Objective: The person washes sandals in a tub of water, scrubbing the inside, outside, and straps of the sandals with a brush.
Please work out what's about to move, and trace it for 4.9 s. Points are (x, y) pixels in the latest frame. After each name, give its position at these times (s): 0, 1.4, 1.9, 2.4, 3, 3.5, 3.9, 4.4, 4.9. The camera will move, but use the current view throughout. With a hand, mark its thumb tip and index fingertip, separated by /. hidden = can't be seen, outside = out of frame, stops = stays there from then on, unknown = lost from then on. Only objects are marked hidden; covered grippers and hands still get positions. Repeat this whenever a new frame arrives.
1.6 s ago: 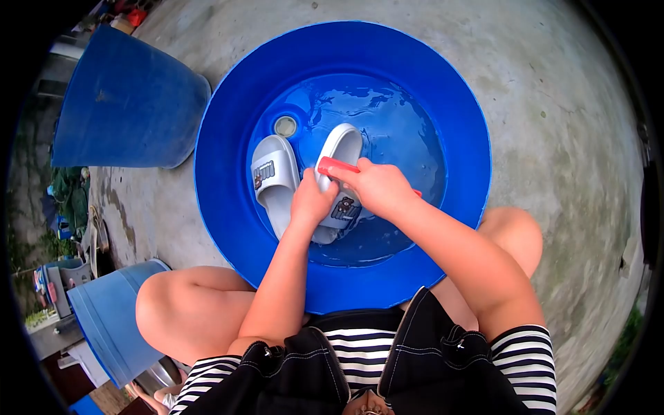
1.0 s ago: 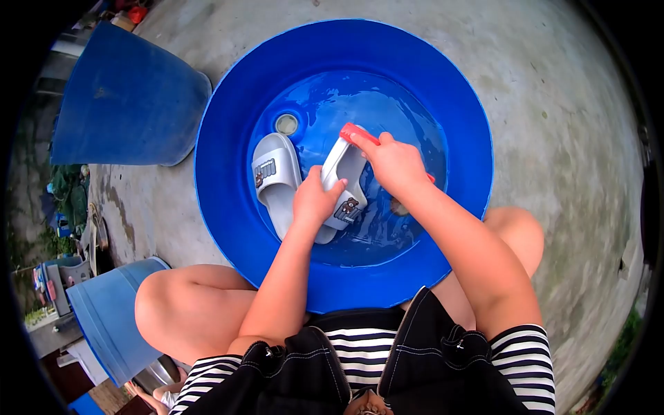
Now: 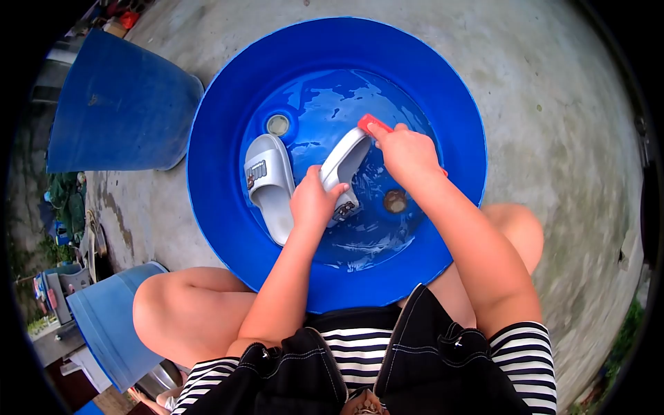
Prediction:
light gray slide sandal: (343, 174) (321, 167) (326, 164) (325, 164) (318, 160) (323, 155) (320, 169) (317, 159) (314, 164)
red scrub brush: (378, 129) (319, 144) (333, 118) (334, 114) (354, 117) (327, 111) (309, 128) (305, 125) (308, 136)
left hand: (348, 188)/(317, 169) (313, 146)/(300, 136) (318, 150)/(307, 140) (316, 149)/(304, 140) (309, 147)/(296, 140) (316, 149)/(300, 135) (314, 150)/(291, 126) (308, 142)/(296, 136) (302, 147)/(293, 131)
right hand: (385, 145)/(375, 130) (335, 164)/(314, 141) (346, 145)/(325, 120) (344, 138)/(329, 115) (358, 131)/(356, 110) (345, 139)/(334, 105) (331, 159)/(313, 124) (330, 160)/(311, 125) (328, 171)/(306, 139)

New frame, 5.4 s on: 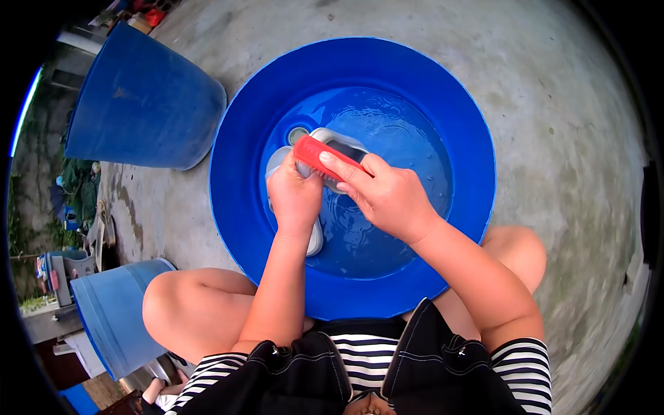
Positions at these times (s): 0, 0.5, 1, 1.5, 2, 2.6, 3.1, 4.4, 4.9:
light gray slide sandal: (337, 148) (331, 178) (342, 143) (329, 168) (326, 171) (351, 154) (355, 148) (363, 149) (397, 126)
red scrub brush: (326, 159) (322, 146) (321, 151) (334, 140) (332, 143) (337, 165) (332, 158) (370, 135) (366, 133)
left hand: (320, 161)/(314, 148) (320, 157)/(310, 145) (324, 160)/(314, 146) (318, 155)/(307, 143) (310, 153)/(303, 145) (311, 170)/(315, 154) (318, 173)/(316, 139) (335, 165)/(330, 145) (348, 205)/(330, 204)
right hand: (343, 189)/(325, 159) (338, 179)/(324, 144) (344, 179)/(327, 146) (348, 171)/(335, 136) (348, 173)/(338, 141) (349, 185)/(337, 161) (348, 183)/(337, 156) (375, 153)/(372, 133) (376, 153)/(371, 130)

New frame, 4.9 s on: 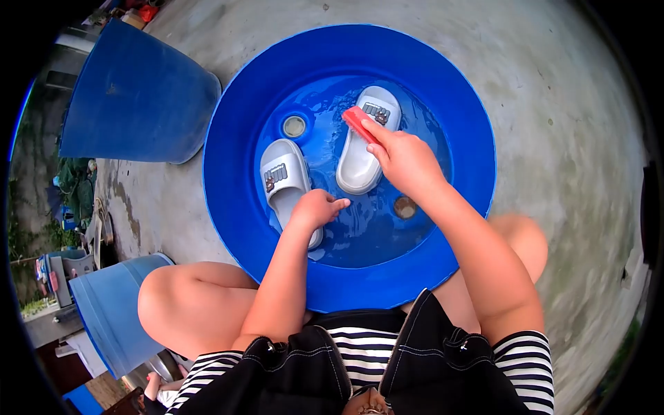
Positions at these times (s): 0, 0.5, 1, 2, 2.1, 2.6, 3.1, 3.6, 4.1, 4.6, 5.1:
light gray slide sandal: (286, 189) (291, 187) (312, 194) (329, 176) (316, 171) (357, 129) (341, 168) (318, 153) (341, 162) (326, 141) (337, 172)
red scrub brush: (362, 126) (377, 142) (380, 157) (341, 136) (325, 166) (401, 90) (360, 117) (380, 157) (342, 138) (325, 160) (344, 126)
left hand: (344, 197)/(326, 196) (305, 181)/(298, 194) (308, 167)/(317, 170) (310, 146)/(324, 150) (291, 144)/(308, 145) (361, 180)/(358, 168) (341, 159)/(328, 140) (315, 147)/(306, 129) (328, 157)/(322, 131) (312, 147)/(305, 123) (322, 152)/(312, 127)
right hand: (373, 146)/(367, 122) (386, 158)/(382, 139) (387, 170)/(381, 156) (357, 164)/(348, 138) (344, 189)/(331, 164) (375, 114)/(399, 85) (355, 152)/(364, 114) (394, 170)/(381, 151) (364, 164)/(349, 138) (342, 188)/(323, 163) (358, 159)/(345, 131)

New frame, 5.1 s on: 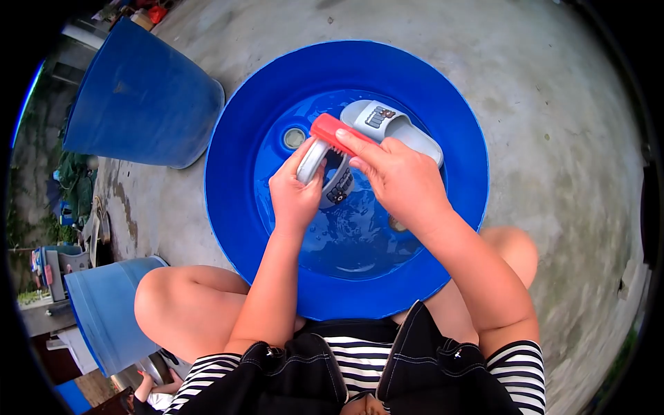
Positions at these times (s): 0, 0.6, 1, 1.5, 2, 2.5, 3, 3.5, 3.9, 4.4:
light gray slide sandal: (329, 173) (325, 174) (319, 169) (331, 185) (338, 196) (309, 152) (329, 147) (329, 157) stops
red scrub brush: (341, 136) (334, 139) (385, 178) (345, 142) (358, 145) (374, 191) (319, 177) (352, 142) stops
left hand: (320, 162)/(311, 137) (321, 164)/(312, 140) (308, 172)/(298, 150) (323, 177)/(316, 166) (332, 210)/(323, 168) (283, 177)/(270, 170) (304, 174)/(297, 159) (305, 179)/(301, 162) stops
right hand: (354, 169)/(343, 141) (347, 167)/(336, 138) (396, 188)/(390, 175) (363, 166)/(350, 143) (360, 170)/(363, 148) (385, 204)/(392, 189) (336, 198)/(316, 178) (362, 156)/(350, 139) (365, 153)/(357, 133) (361, 161)/(353, 140)

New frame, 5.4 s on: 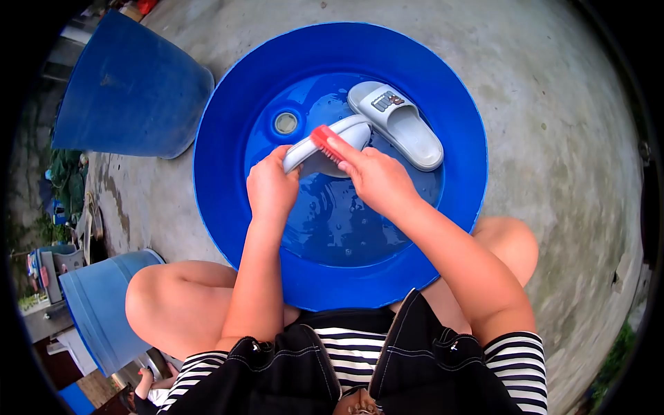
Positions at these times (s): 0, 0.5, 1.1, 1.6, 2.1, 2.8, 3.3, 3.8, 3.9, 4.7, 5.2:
light gray slide sandal: (324, 148) (332, 146) (330, 144) (326, 144) (316, 144) (320, 151) (321, 168) (276, 161) (275, 160) (291, 131) (324, 150)
red scrub brush: (333, 146) (371, 126) (309, 172) (345, 136) (336, 140) (371, 125) (375, 132) (383, 151) (365, 157) (318, 131) (327, 125)
left hand: (297, 165)/(293, 149) (299, 165)/(296, 147) (300, 166)/(295, 151) (300, 165)/(291, 150) (285, 162)/(279, 147) (282, 164)/(280, 149) (321, 162)/(311, 175) (298, 160)/(293, 156) (299, 159)/(296, 153) (308, 154)/(313, 142) (327, 163)/(334, 153)
right hand: (344, 166)/(333, 142) (377, 140)/(368, 120) (323, 200)/(305, 171) (357, 154)/(346, 130) (348, 161)/(340, 135) (355, 141)/(383, 119) (354, 147)/(365, 142) (381, 165)/(390, 154) (359, 168)/(357, 162) (336, 148)/(321, 132) (342, 143)/(327, 126)

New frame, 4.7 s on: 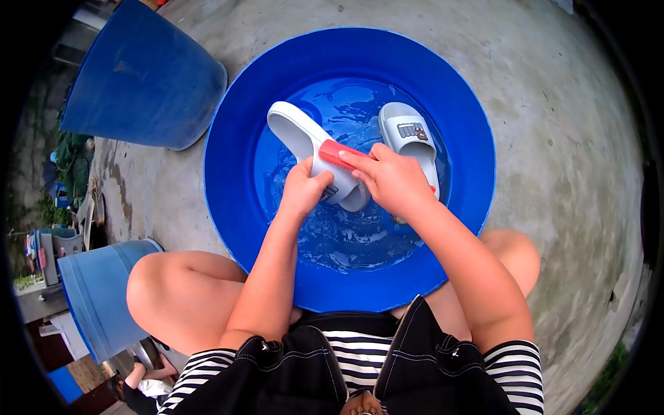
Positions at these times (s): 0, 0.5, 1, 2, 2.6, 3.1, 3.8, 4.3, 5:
light gray slide sandal: (314, 150) (345, 172) (347, 170) (329, 144) (298, 128) (290, 129) (291, 129) (292, 130) (303, 131)
red scrub brush: (343, 157) (352, 152) (358, 149) (358, 139) (363, 124) (340, 139) (350, 128) (359, 122) (382, 107)
left hand: (329, 176)/(334, 162) (348, 186)/(354, 176) (348, 185)/(355, 176) (337, 161)/(343, 150) (341, 147)/(337, 137) (340, 145)/(337, 138) (336, 142)/(334, 136) (336, 140)/(334, 130) (332, 138)/(328, 125)
right hand: (358, 175)/(346, 157) (364, 171)/(352, 153) (371, 169)/(358, 151) (374, 160)/(357, 141) (379, 149)/(370, 121) (357, 172)/(342, 141) (366, 162)/(355, 132) (371, 155)/(361, 124) (386, 132)/(388, 101)

